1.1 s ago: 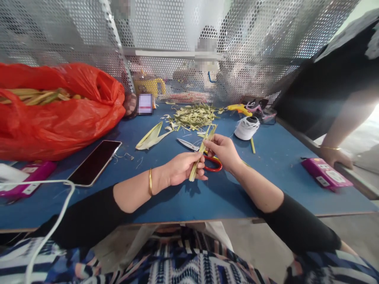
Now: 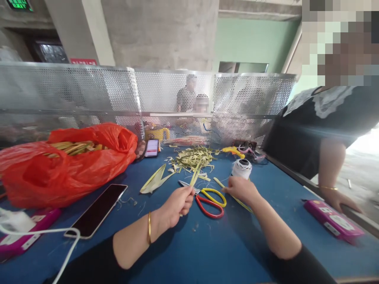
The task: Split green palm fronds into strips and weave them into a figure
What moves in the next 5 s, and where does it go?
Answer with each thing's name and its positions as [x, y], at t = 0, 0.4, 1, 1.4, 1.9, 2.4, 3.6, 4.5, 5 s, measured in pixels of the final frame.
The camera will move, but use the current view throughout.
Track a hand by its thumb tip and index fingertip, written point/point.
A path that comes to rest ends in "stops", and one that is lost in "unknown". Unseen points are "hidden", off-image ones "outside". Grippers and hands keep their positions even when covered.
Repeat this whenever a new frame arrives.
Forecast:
bunch of green palm strips: [195, 178] [193, 177] [196, 183] [194, 179] [185, 173] [183, 177] [206, 187] [196, 192] [194, 195]
single green palm strip: [233, 196] [226, 186] [206, 193] [195, 184] [188, 177] [187, 175] hidden hidden hidden
left hand: [197, 182]/[192, 194] [195, 182]/[191, 192] [203, 192]/[199, 200] [202, 188]/[199, 195] [193, 180]/[194, 185] [189, 181]/[194, 180] [206, 191]/[205, 207] [195, 193]/[197, 202] [193, 196]/[194, 203]
right hand: [225, 188]/[229, 190] [233, 186]/[228, 189] [205, 190]/[203, 195] [203, 186]/[198, 185] [187, 198]/[193, 203] [189, 197]/[196, 203] [199, 187]/[204, 191] [197, 191]/[200, 192] [195, 194]/[198, 196]

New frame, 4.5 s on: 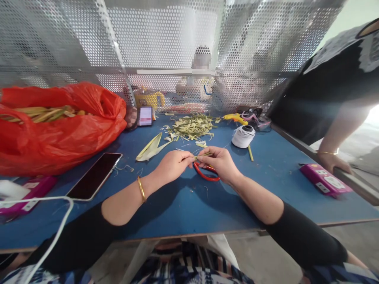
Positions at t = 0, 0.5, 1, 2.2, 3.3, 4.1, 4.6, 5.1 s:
bunch of green palm strips: [194, 159] [193, 162] [168, 165] [173, 170] [169, 166] stops
length of white thread: hidden hidden [204, 150] [200, 147] hidden hidden hidden [234, 171]
left hand: [194, 160]/[196, 168] [192, 162]/[193, 169] [181, 148]/[182, 153] [185, 155]/[187, 158] [176, 149]/[179, 149] stops
right hand: [195, 157]/[199, 158] [194, 160]/[197, 163] [215, 150]/[213, 149] [213, 142]/[211, 141] [185, 127]/[182, 125] [205, 135]/[203, 136] [206, 134]/[206, 136] [230, 165]/[226, 166]

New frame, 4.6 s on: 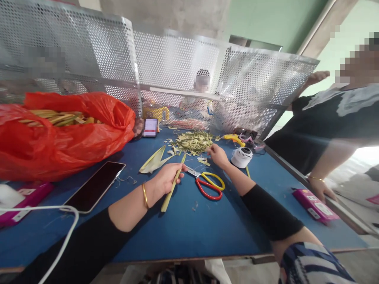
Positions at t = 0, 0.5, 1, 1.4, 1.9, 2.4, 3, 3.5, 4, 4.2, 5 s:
bunch of green palm strips: [174, 182] [174, 182] [174, 182] [174, 183] [175, 183] [174, 184] [174, 183] [173, 181] [173, 183] [174, 183] [180, 192]
length of white thread: hidden [235, 191] [235, 187] [234, 192] [235, 193] [235, 194] hidden hidden [235, 189] [235, 183] [236, 181]
left hand: [183, 167]/[186, 168] [182, 166]/[185, 168] [183, 166]/[186, 167] [183, 168]/[186, 169] [184, 167]/[187, 170] [184, 167]/[187, 169] [184, 165]/[185, 168] [181, 164]/[184, 167] [183, 167]/[186, 168] [183, 167]/[186, 168] [190, 174]/[193, 176]
right hand: [208, 151]/[208, 153] [231, 185]/[228, 185] [208, 158]/[198, 159] [206, 157]/[196, 155] [205, 163]/[203, 164] [202, 146]/[199, 146] [198, 166]/[196, 165] [190, 162]/[188, 162] [209, 141]/[204, 136] [211, 157]/[207, 156] [238, 194]/[238, 198]

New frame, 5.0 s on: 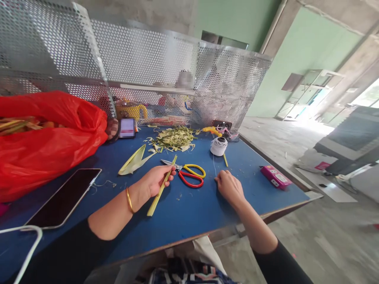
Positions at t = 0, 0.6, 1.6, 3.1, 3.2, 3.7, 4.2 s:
bunch of green palm strips: [163, 185] [164, 186] [160, 184] [155, 179] [156, 179] [155, 178] [148, 173]
red and yellow handled scissors: [187, 173] [187, 173] [187, 173] [216, 183] [215, 183] [200, 174] [205, 177]
length of white thread: [214, 167] [214, 168] [187, 155] [181, 161] [181, 161] [173, 163] [161, 167]
left hand: [172, 167]/[174, 169] [173, 169]/[175, 171] [170, 167]/[171, 166] [163, 161]/[164, 161] [163, 162]/[164, 161] [164, 161]/[164, 162] [161, 155]/[159, 158]
right hand: [217, 179]/[217, 182] [215, 179]/[214, 182] [203, 136]/[215, 135] [207, 183]/[208, 188] [210, 175]/[207, 186] [190, 162]/[193, 177] [206, 178]/[207, 176]

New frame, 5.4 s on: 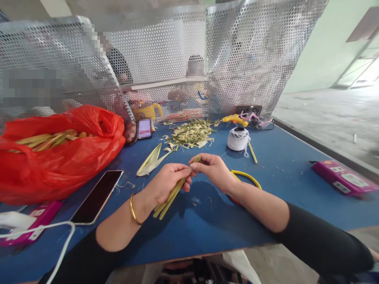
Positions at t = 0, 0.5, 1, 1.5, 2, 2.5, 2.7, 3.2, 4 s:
bunch of green palm strips: [176, 188] [176, 188] [175, 185] [173, 186] [189, 176] [186, 163] [187, 165] [193, 175] [188, 167]
length of white thread: hidden [190, 174] [193, 174] [195, 163] [192, 174] [189, 168] [188, 171] [195, 173] [188, 171]
left hand: [197, 170]/[195, 176] [191, 167]/[191, 170] [187, 165]/[189, 167] [190, 165]/[191, 168] [190, 177]/[191, 184] [186, 165]/[188, 171] [185, 167]/[188, 173] [193, 177]/[194, 185] [188, 167]/[191, 171]
right hand: [189, 165]/[191, 165] [186, 175]/[191, 177] [194, 168]/[197, 167] [198, 160]/[202, 164] [196, 165]/[197, 170] [191, 172]/[197, 180] [193, 177]/[193, 185] [194, 165]/[200, 172] [189, 173]/[195, 183]

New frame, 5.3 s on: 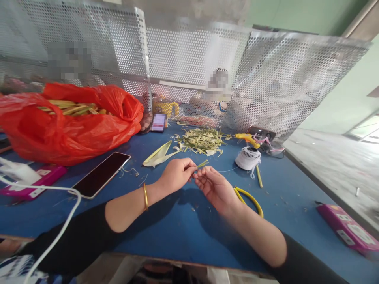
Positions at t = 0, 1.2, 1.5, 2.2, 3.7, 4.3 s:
bunch of green palm strips: [197, 166] [194, 175] [169, 196] [173, 207] stops
length of white thread: [196, 171] [195, 176] [193, 181] [192, 181] [196, 182] [195, 179]
left hand: [196, 168]/[196, 174] [191, 178]/[191, 182] [188, 179]/[191, 185] [191, 176]/[187, 182] [197, 181]/[194, 181] [197, 181]/[194, 178]
right hand: [203, 168]/[204, 175] [200, 180]/[201, 187] [201, 186]/[197, 191] [201, 188]/[199, 196] [198, 180]/[196, 183] [196, 180]/[196, 181]

